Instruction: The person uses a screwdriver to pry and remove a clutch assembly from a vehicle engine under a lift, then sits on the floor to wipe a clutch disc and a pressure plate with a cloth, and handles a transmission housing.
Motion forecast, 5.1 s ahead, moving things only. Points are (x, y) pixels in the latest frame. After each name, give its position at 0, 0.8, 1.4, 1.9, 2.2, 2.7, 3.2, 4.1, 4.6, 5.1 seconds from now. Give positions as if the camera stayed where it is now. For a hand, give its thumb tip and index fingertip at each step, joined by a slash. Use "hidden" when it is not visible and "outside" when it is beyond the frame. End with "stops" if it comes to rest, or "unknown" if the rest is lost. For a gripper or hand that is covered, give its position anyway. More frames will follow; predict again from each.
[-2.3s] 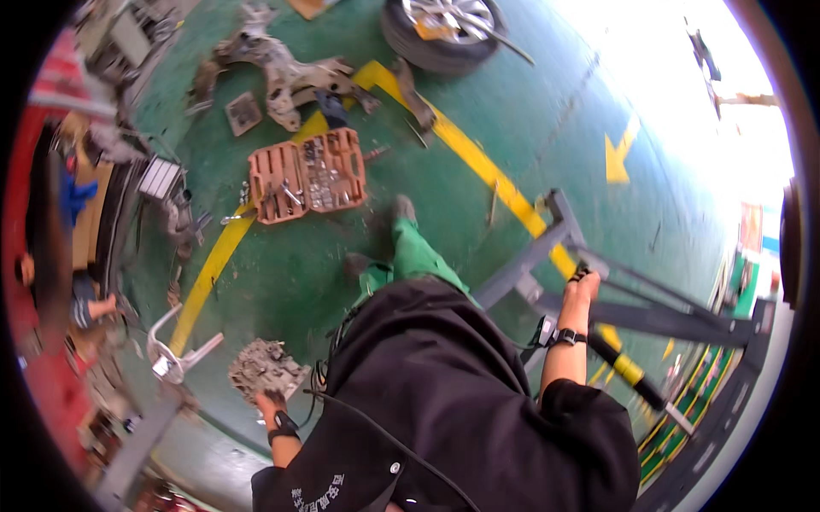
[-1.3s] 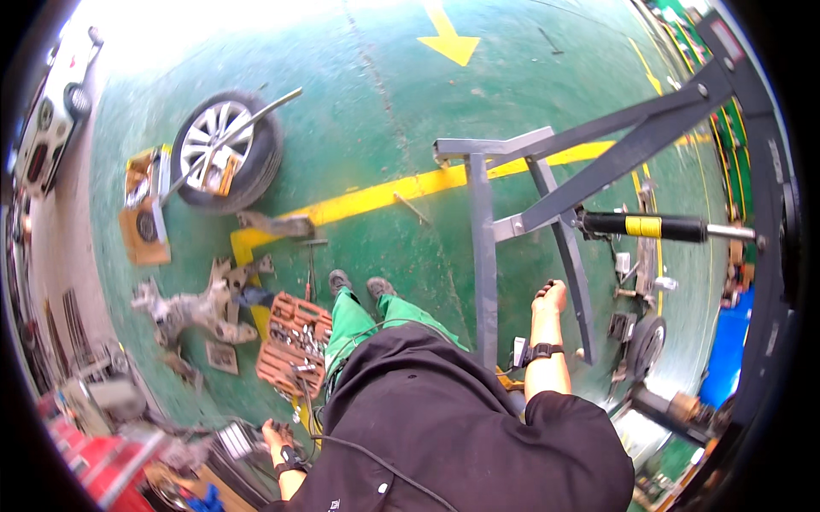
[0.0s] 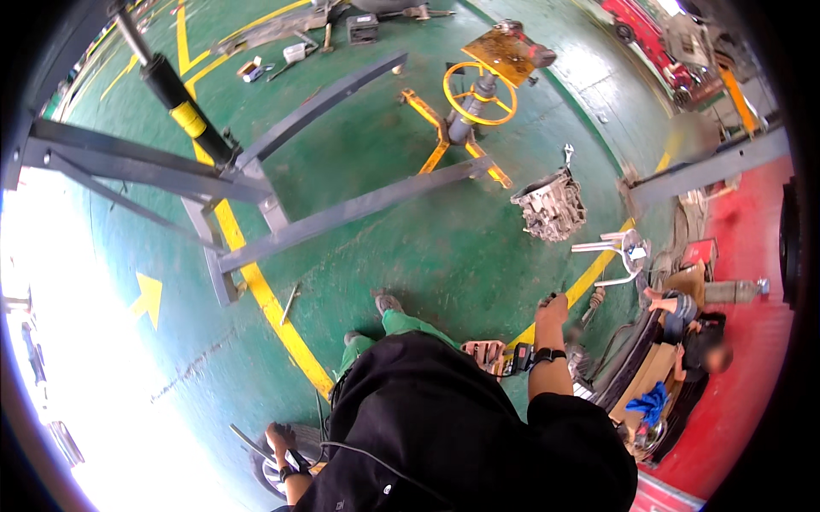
left hand: (271, 422)/(276, 422) (234, 352)/(234, 361) (241, 328)/(238, 333) (245, 351)/(248, 355) (249, 369)/(253, 374) (260, 390)/(266, 391) (348, 468)/(354, 467) (488, 358)/(486, 349) (465, 325)/(461, 322) (375, 226)/(369, 223)
right hand: (559, 294)/(555, 294) (533, 412)/(531, 412) (515, 415)/(513, 414) (531, 403)/(526, 407) (525, 375)/(522, 380) (542, 346)/(548, 344) (523, 215)/(527, 216) (194, 261)/(191, 259) (174, 365)/(171, 360) (208, 428)/(204, 427)

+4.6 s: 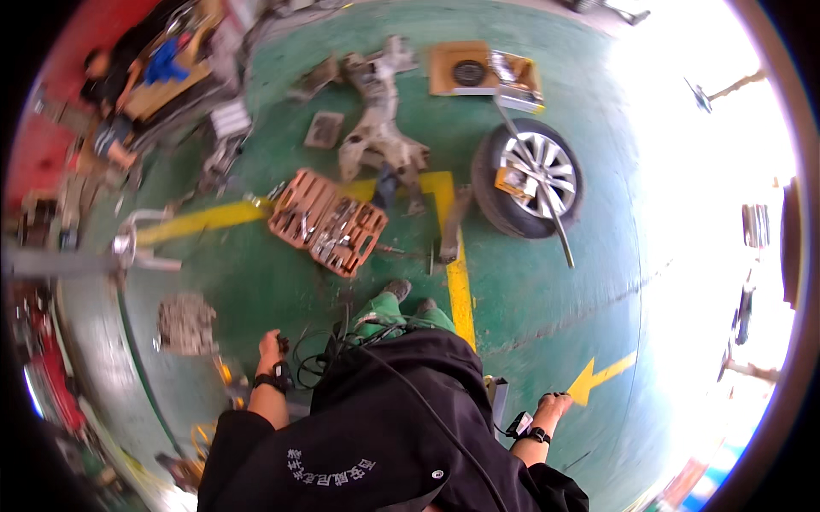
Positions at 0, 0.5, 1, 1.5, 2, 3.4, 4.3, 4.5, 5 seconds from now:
left hand: (278, 328)/(280, 333) (323, 436)/(326, 439) (332, 452)/(335, 456) (310, 449)/(312, 447) (384, 449)/(387, 446) (340, 450)/(344, 450) (229, 414)/(231, 412) (243, 387)/(245, 385) (299, 331)/(302, 327)
right hand: (562, 394)/(560, 401) (581, 313)/(583, 317) (551, 268)/(548, 272) (506, 263)/(509, 258) (438, 171)/(436, 175) (281, 185)/(281, 189) (162, 192)/(161, 193) (144, 191)/(143, 190) (133, 236)/(134, 235)

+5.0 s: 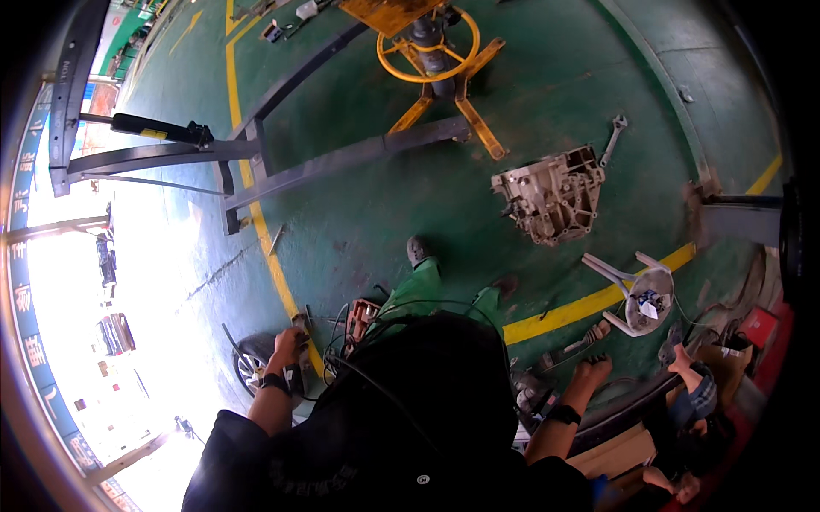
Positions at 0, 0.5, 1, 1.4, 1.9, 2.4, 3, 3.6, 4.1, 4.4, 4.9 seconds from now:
red and yellow handled flathead screwdriver: hidden hidden hidden hidden hidden (263, 52) (295, 52) (289, 51) (248, 53) (248, 65) (270, 129)
left hand: (299, 330)/(302, 330) (280, 320)/(283, 320) (287, 339)/(287, 332) (284, 327)/(286, 322) (242, 272)/(245, 268) (238, 268)/(239, 267) (253, 201)/(253, 211) (254, 183)/(255, 196) (225, 253)/(229, 256) (202, 189)/(207, 190) (269, 146)/(289, 135)
right hand: (605, 355)/(601, 359) (562, 302)/(556, 311) (513, 207)/(513, 213) (476, 161)/(479, 165) (395, 137)/(393, 142) (297, 55)/(302, 55) (305, 70)/(309, 63) (305, 56)/(311, 57) (287, 44)/(292, 50) (269, 78)/(287, 81) (270, 139)/(284, 127)

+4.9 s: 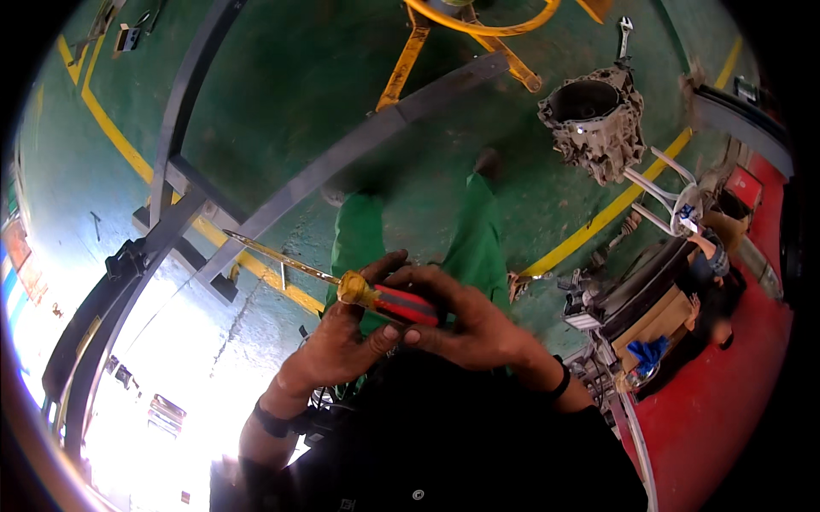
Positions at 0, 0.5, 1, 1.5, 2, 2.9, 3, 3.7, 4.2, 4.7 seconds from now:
red and yellow handled flathead screwdriver: (348, 287) (585, 323) outside hidden hidden hidden hidden hidden hidden hidden
left hand: (397, 332)/(392, 266) (587, 334)/(588, 296) (478, 499)/(465, 436) unknown
right hand: (408, 332)/(398, 276) (599, 348)/(599, 305) (608, 319)/(610, 301) unknown

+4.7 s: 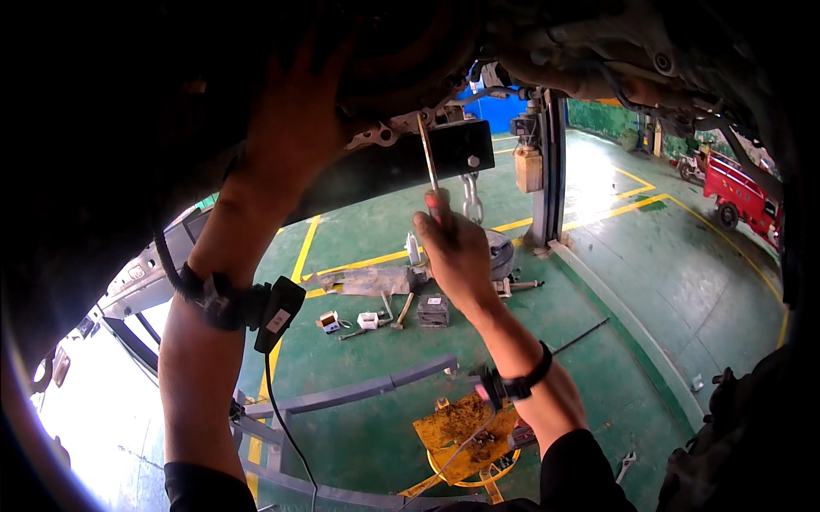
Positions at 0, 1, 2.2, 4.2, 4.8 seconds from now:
red and yellow handled flathead screwdriver: (436, 189) (435, 190) (435, 201) (302, 159) (313, 150)
left hand: (364, 115)/(375, 12) (355, 125)/(351, 22) (372, 125)/(358, 23) (312, 191)/(304, 174) (326, 174)/(315, 177)
right hand: (420, 217)/(430, 242) (419, 225)/(430, 247) (418, 235)/(428, 254) outside outside

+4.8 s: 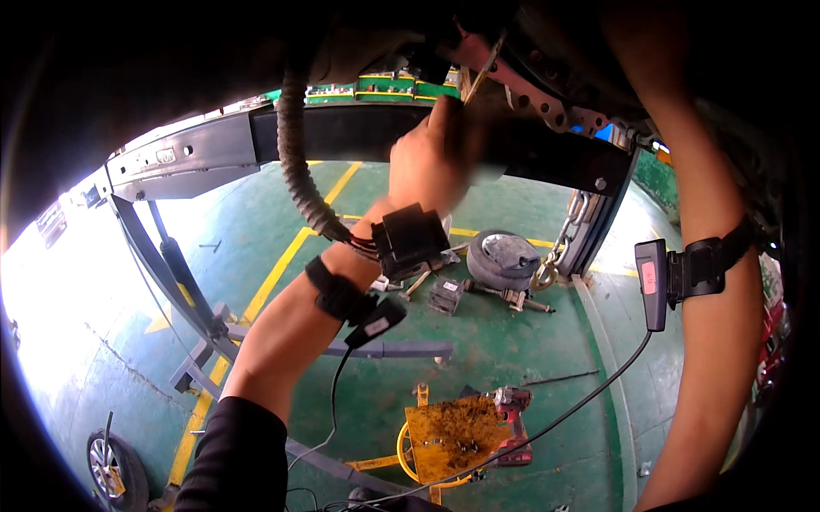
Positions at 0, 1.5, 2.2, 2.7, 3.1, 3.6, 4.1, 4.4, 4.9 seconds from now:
red and yellow handled flathead screwdriver: (469, 95) (512, 157) (674, 235) (670, 166) (661, 136) (654, 131) (645, 125) (646, 131) (699, 129)
round dark clutch assembly: (602, 41) (602, 41) (602, 41) (616, 37) (614, 30) (612, 33) (608, 32) (599, 37) (603, 45)
left hand: (473, 127)/(458, 124) (520, 198)/(499, 185) (694, 183)/(690, 121) (613, 109)/(655, 17) (607, 106)/(647, 16) (605, 109)/(654, 21) (606, 117)/(651, 26) (603, 99)/(639, 16) (610, 132)/(646, 82)
right hand: outside outside (690, 215)/(684, 176) (660, 176)/(678, 149) (653, 142)/(663, 145) (646, 130)/(655, 137) (633, 124)/(641, 130) (628, 141)/(627, 147) (683, 112)/(678, 124)

